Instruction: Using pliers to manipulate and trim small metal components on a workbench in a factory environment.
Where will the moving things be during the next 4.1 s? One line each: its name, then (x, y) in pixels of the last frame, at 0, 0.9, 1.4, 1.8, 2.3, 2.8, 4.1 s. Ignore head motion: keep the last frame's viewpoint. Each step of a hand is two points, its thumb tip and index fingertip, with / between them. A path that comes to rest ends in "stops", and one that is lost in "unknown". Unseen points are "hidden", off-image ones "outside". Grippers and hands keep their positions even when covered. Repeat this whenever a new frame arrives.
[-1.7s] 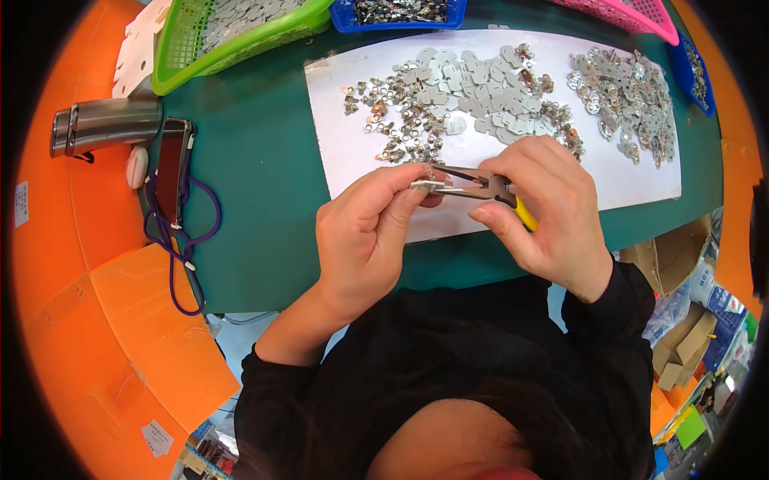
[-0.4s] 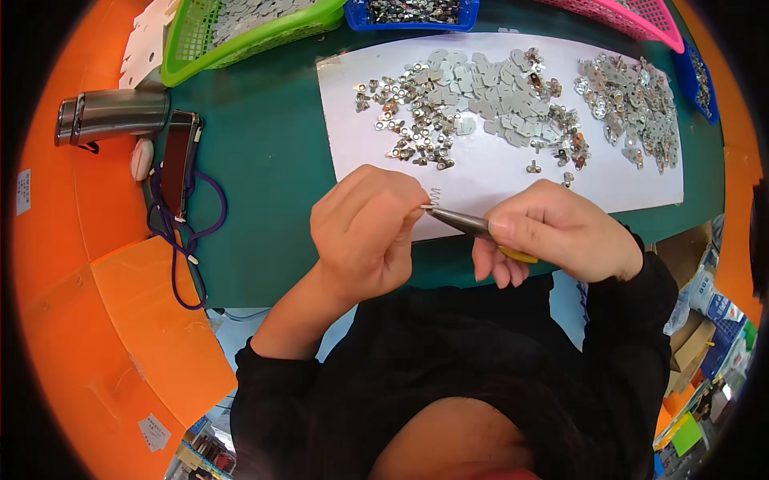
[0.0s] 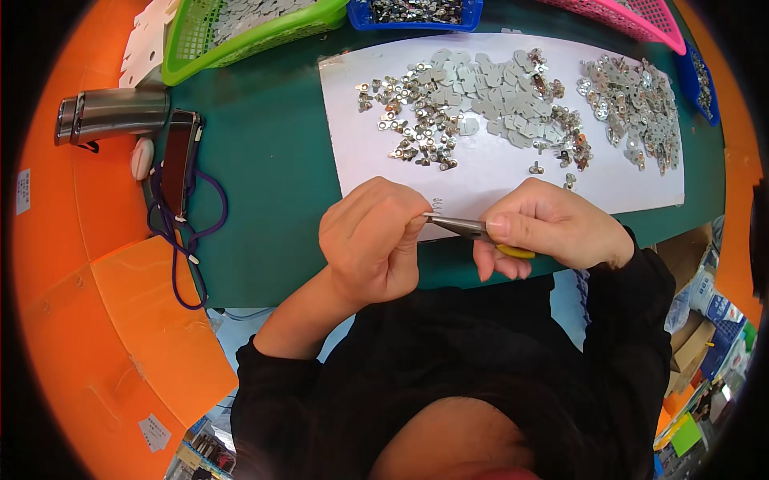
yellow-handled needle-nose pliers: (485, 232) (507, 201) (506, 211) (495, 233) (465, 213) (457, 244) (482, 265)
small flat grey metal plate: (428, 215) (441, 208) (443, 228) (441, 247) (348, 209) (333, 201) (398, 209)
left hand: (424, 205)/(421, 209) (427, 195)/(425, 203) (437, 213)/(430, 221) (430, 237)/(424, 242) (357, 221)/(355, 218) (318, 196)/(336, 199) (381, 201)/(399, 207)
right hand: (484, 221)/(491, 279) (509, 210)/(530, 204) (513, 221)/(531, 210) (494, 248)/(525, 229) (467, 228)/(452, 187) (475, 232)/(445, 204) (483, 238)/(475, 226)

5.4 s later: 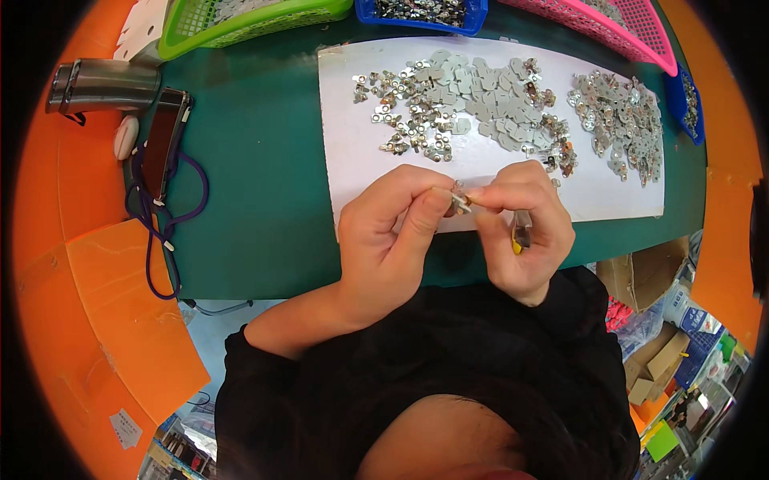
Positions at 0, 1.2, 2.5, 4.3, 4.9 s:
yellow-handled needle-nose pliers: (521, 230) (492, 212) (485, 217) (640, 144) (524, 135)
small flat grey metal plate: (457, 200) (425, 223) (406, 185) hidden hidden
small shiny metal clip: (461, 193) (433, 219) (422, 191) hidden hidden
left hand: (444, 193)/(451, 195) (429, 212)/(427, 186) (413, 183)/(410, 190) (441, 246)/(441, 208) (446, 205)/(445, 164)
right hand: (460, 224)/(473, 196) (479, 224)/(494, 174) (481, 228)/(490, 224) (637, 151)/(639, 165) (525, 142)/(531, 125)

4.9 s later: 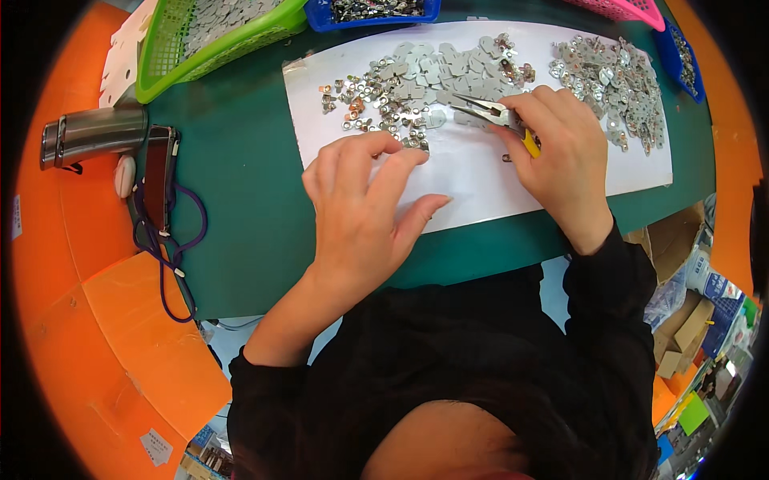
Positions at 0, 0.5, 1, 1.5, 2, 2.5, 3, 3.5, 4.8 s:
yellow-handled needle-nose pliers: (506, 118) (496, 142) (495, 147) (524, 153) (518, 140) (511, 167) (498, 177) (495, 202) (453, 197)
small flat grey metal plate: hidden (450, 158) (374, 154) (407, 193) (420, 188) (445, 207) (444, 211) (426, 214) (390, 185)
small shiny metal clip: hidden hidden hidden hidden hidden (451, 195) (434, 203) (430, 206) (404, 188)
left hand: (433, 202)/(423, 162) (453, 200)/(441, 138) (370, 157)/(372, 124) (410, 197)/(418, 169) (420, 190)/(409, 174) (439, 217)/(428, 159) (438, 212)/(434, 170) (423, 217)/(422, 185) (382, 193)/(401, 170)
right hand: (508, 125)/(511, 106) (465, 168)/(466, 169) (502, 141)/(500, 128) (514, 159)/(531, 147) (509, 147)/(522, 132) (470, 195)/(464, 186) (457, 200)/(451, 194) (453, 208)/(448, 200) (435, 215)/(446, 191)

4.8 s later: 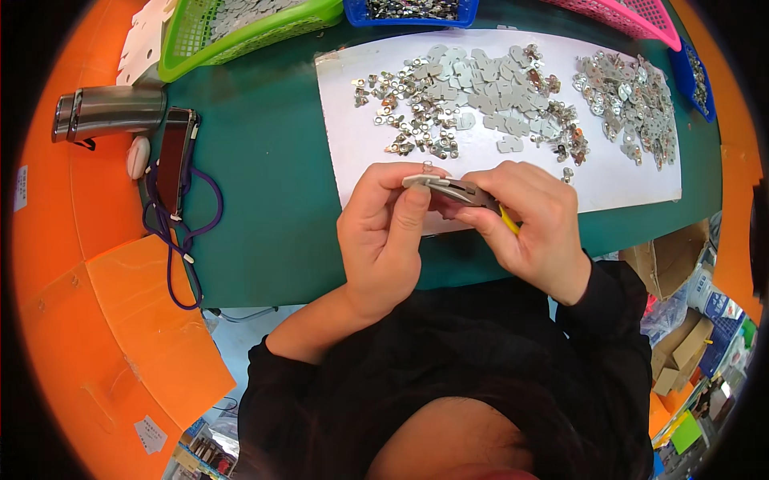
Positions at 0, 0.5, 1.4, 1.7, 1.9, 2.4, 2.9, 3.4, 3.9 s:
yellow-handled needle-nose pliers: (478, 197) (476, 208) (475, 220) (495, 210) (499, 213) (502, 216) (501, 215) (493, 251) (468, 248)
small flat grey metal plate: (422, 180) (391, 183) (412, 192) (430, 212) (432, 220) (437, 226) (440, 232) (418, 222) (396, 213)
small shiny metal clip: (435, 184) (398, 189) (415, 197) hidden hidden hidden hidden hidden hidden
left hand: (413, 187)/(432, 166) (377, 172)/(385, 179) (403, 182)/(402, 197) (421, 203)/(415, 211) (422, 209)/(418, 215) (427, 214)/(423, 220) (431, 222)/(426, 227) (436, 263)/(429, 265) (393, 216)/(400, 211)
right hand: (460, 212)/(472, 190) (472, 218)/(471, 241) (480, 225)/(480, 239) (495, 227)/(504, 212) (502, 232)/(518, 210) (506, 238)/(526, 213) (509, 234)/(528, 213) (505, 268)/(526, 238) (484, 246)/(459, 212)

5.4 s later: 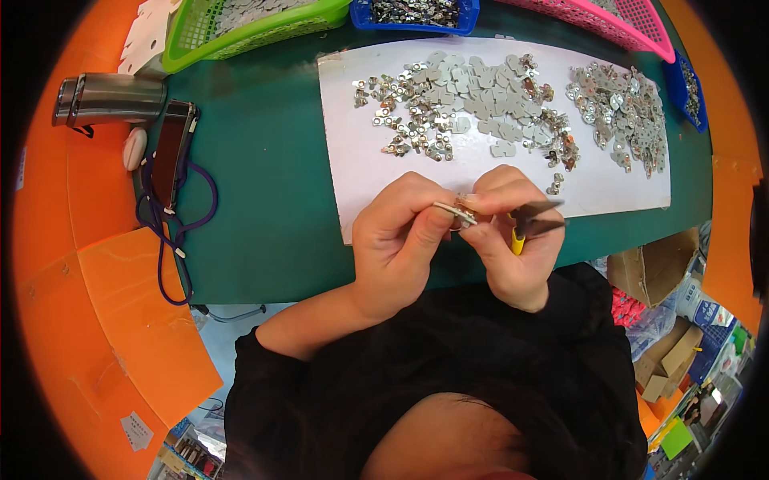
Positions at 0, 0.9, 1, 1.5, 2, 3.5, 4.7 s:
yellow-handled needle-nose pliers: (524, 222) (494, 219) (495, 216) (494, 216) (489, 235) (472, 213) (488, 263)
small flat grey metal plate: (454, 212) (423, 231) (422, 231) (428, 229) (412, 201) (412, 190) (461, 224)
small shiny metal clip: (465, 209) (436, 226) (436, 226) (439, 224) (428, 207) (429, 194) hidden
left hand: (441, 207)/(453, 204) (437, 231)/(441, 201) (437, 232)/(439, 201) (441, 229)/(434, 199) (412, 198)/(423, 200) (416, 188)/(420, 202) (445, 214)/(455, 202)
right hand: (452, 228)/(464, 201) (512, 211)/(489, 169) (514, 213)/(490, 167) (520, 215)/(492, 171) (489, 232)/(494, 253) (476, 218)/(479, 225) (491, 233)/(487, 215)

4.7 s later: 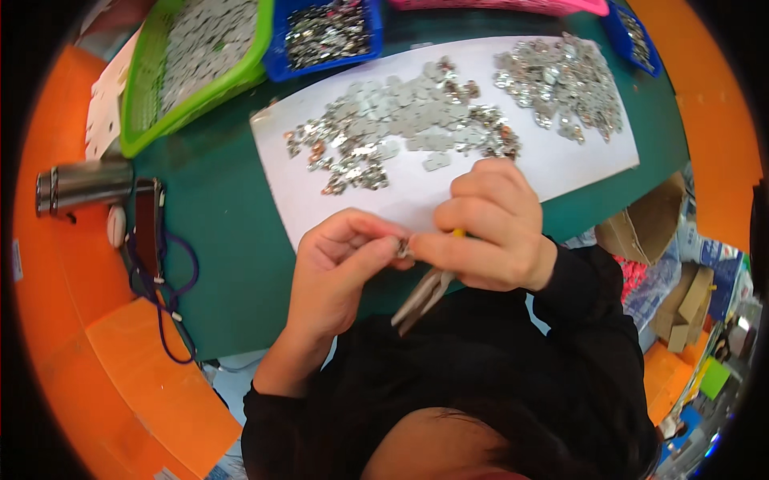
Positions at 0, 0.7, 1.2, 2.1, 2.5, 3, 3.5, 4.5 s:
yellow-handled needle-nose pliers: (437, 278) (632, 117) (582, 165) (539, 123) (551, 126) (416, 183) (433, 163) (444, 194)
small flat grey metal plate: (436, 161) (436, 161) (436, 161) (445, 158) (439, 161) (313, 191) (353, 202) (377, 233)
small shiny metal clip: hidden hidden hidden hidden hidden hidden (385, 203) (384, 225)
left hand: (384, 242)/(393, 228) (350, 231)/(365, 220) (338, 205)/(334, 190) (437, 165)/(434, 151) (426, 163)/(425, 155) (301, 192)/(305, 166) (349, 210)/(335, 171) (378, 235)/(359, 201)
right hand: (437, 248)/(423, 235) (619, 115)/(604, 98) (568, 162)/(554, 153) (562, 118)/(526, 126) (564, 127)/(514, 95) (429, 188)/(412, 170) (403, 199)/(408, 191) (398, 225)/(397, 213)

